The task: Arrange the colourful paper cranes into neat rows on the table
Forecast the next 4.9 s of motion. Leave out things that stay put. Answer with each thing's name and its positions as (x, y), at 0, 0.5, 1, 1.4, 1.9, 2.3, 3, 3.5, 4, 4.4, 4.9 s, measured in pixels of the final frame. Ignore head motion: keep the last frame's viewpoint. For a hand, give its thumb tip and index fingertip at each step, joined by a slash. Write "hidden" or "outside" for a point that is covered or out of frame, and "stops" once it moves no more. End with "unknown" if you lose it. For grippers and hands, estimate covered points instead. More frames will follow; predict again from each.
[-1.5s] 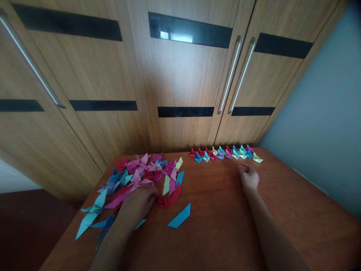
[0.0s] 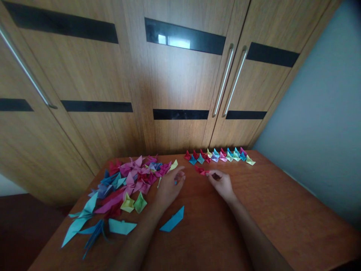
red origami piece: (201, 172) (249, 166) (244, 162) stops
light pink origami piece: (163, 170) (163, 170) (163, 170) (163, 170) (163, 170) (163, 170) (163, 170) (171, 171) (179, 184) (180, 189) (206, 169)
left hand: (183, 177)/(186, 168) (169, 190)/(172, 180) (169, 192)/(172, 181) (170, 194)/(174, 182) (169, 197)/(174, 187) (153, 185)/(156, 178) (168, 180)/(175, 180) (169, 175)/(175, 173) (172, 185)/(174, 183) (173, 189)/(176, 186) (173, 189)/(178, 188)
right hand: (209, 174)/(208, 174) (250, 169)/(252, 170) (245, 166)/(248, 166) (244, 165)/(247, 165) (246, 165)/(250, 164) (245, 167)/(247, 168) (223, 168)/(223, 169) (221, 168)/(222, 169) (206, 172)/(205, 169) (185, 189)/(184, 189) (211, 172)/(210, 172)

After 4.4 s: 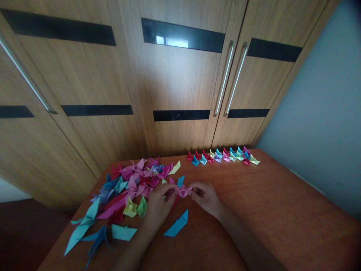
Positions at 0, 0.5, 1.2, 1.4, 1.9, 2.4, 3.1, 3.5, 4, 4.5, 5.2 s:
light pink origami piece: (183, 192) (209, 170) (243, 164) stops
lavender origami piece: (155, 170) (155, 170) (155, 170) (155, 170) (155, 170) (155, 170) (155, 170) (155, 170) (156, 171) (171, 179) (184, 198)
left hand: (176, 192)/(179, 189) (176, 192)/(181, 191) (175, 192)/(181, 190) (176, 191)/(180, 190) (175, 192)/(180, 190) (174, 192)/(179, 190) (157, 185)/(161, 179) (148, 181)/(151, 175) (153, 169)/(153, 166) (160, 177)/(162, 176) (176, 201)/(181, 200)
right hand: (189, 192)/(187, 192) (215, 173)/(213, 173) (244, 168)/(247, 169) (243, 166)/(246, 167) (242, 165)/(244, 167) (242, 165)/(244, 166) (226, 168)/(226, 167) (214, 176)/(212, 176) (208, 180)/(205, 180) (205, 181)/(202, 183) (190, 199)/(188, 201)

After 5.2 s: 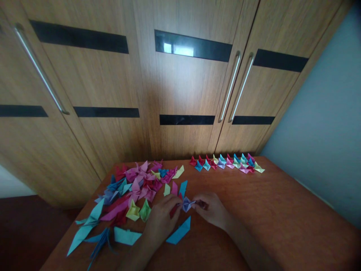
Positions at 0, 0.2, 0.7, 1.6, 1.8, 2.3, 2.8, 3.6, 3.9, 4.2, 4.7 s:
lavender origami piece: (187, 204) (192, 199) (241, 174) (239, 171) stops
light green origami piece: (146, 211) (146, 211) (146, 211) (146, 211) (146, 211) (146, 211) (146, 211) (157, 215) (160, 211) (166, 195) (198, 188)
left hand: (179, 206)/(185, 206) (179, 204)/(185, 201) (178, 203)/(184, 201) (178, 204)/(184, 202) (178, 205)/(185, 202) (148, 189)/(150, 183) (144, 200)/(152, 201) (148, 209)/(156, 210) (151, 206)/(154, 210) (157, 194)/(159, 195) (190, 189)/(192, 189)
right hand: (193, 205)/(192, 207) (200, 198)/(200, 201) (244, 178)/(244, 178) (240, 174)/(243, 175) (240, 175)/(242, 177) (229, 183)/(230, 185) (225, 182)/(226, 185) (225, 182)/(226, 185) (225, 182)/(225, 185) (223, 182)/(223, 184) (205, 192)/(202, 186)

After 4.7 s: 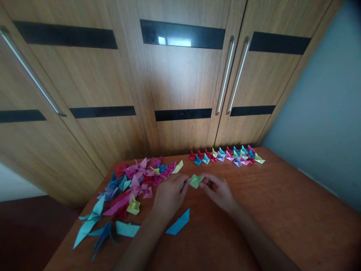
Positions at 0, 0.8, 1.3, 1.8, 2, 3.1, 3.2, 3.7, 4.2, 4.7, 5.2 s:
light green origami piece: (195, 181) (230, 165) (228, 161) stops
magenta origami piece: (166, 173) (166, 173) (166, 173) (166, 173) (166, 173) (166, 173) (166, 173) (168, 174) (173, 179) (183, 192) (184, 191)
left hand: (187, 183)/(189, 182) (171, 194)/(174, 193) (171, 193)/(174, 193) (168, 193)/(172, 193) (159, 187)/(162, 185) (163, 176)/(165, 177) (163, 176)/(165, 177) (164, 178)/(165, 180) (166, 185)/(167, 184) (174, 196)/(179, 194) (174, 195)/(179, 188)
right hand: (202, 185)/(199, 179) (233, 168)/(235, 170) (231, 165)/(233, 166) (232, 165)/(236, 165) (231, 167)/(233, 167) (211, 177)/(211, 178) (211, 177)/(210, 179) (211, 177)/(211, 179) (207, 178)/(204, 175) (191, 194)/(188, 191) (192, 191)/(191, 192)

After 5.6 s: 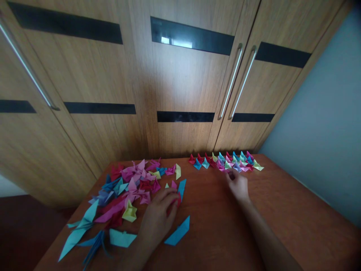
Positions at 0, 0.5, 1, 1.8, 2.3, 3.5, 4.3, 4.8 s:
magenta origami piece: (170, 171) (170, 171) (170, 171) (170, 171) (170, 171) (177, 171) (185, 199) (186, 201)
left hand: (175, 201)/(182, 199) (173, 199)/(179, 198) (172, 199)/(179, 198) (163, 193)/(168, 189) (163, 192)/(166, 187) (169, 175)/(172, 173) (177, 201)/(180, 193) (179, 204)/(186, 201)
right hand: (225, 172)/(225, 173) (223, 175)/(225, 176) (222, 173)/(225, 174) (222, 174)/(226, 173) (212, 186)/(212, 187) (211, 186)/(210, 187) (192, 199)/(189, 200) (192, 201)/(189, 201)

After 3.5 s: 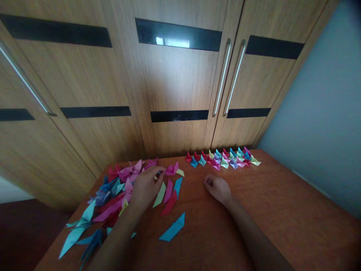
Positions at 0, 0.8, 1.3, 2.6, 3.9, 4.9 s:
magenta origami piece: (171, 170) (178, 197) (179, 199) (209, 166) stops
left hand: (162, 174)/(166, 172) (171, 199)/(174, 191) (173, 202)/(179, 199) (169, 202)/(175, 203) (169, 202)/(175, 203) (141, 189)/(142, 185)
right hand: (207, 183)/(206, 184) (186, 196)/(183, 198) (186, 199)/(183, 199) (210, 171)/(212, 174) (211, 171)/(213, 174) (203, 183)/(204, 186)

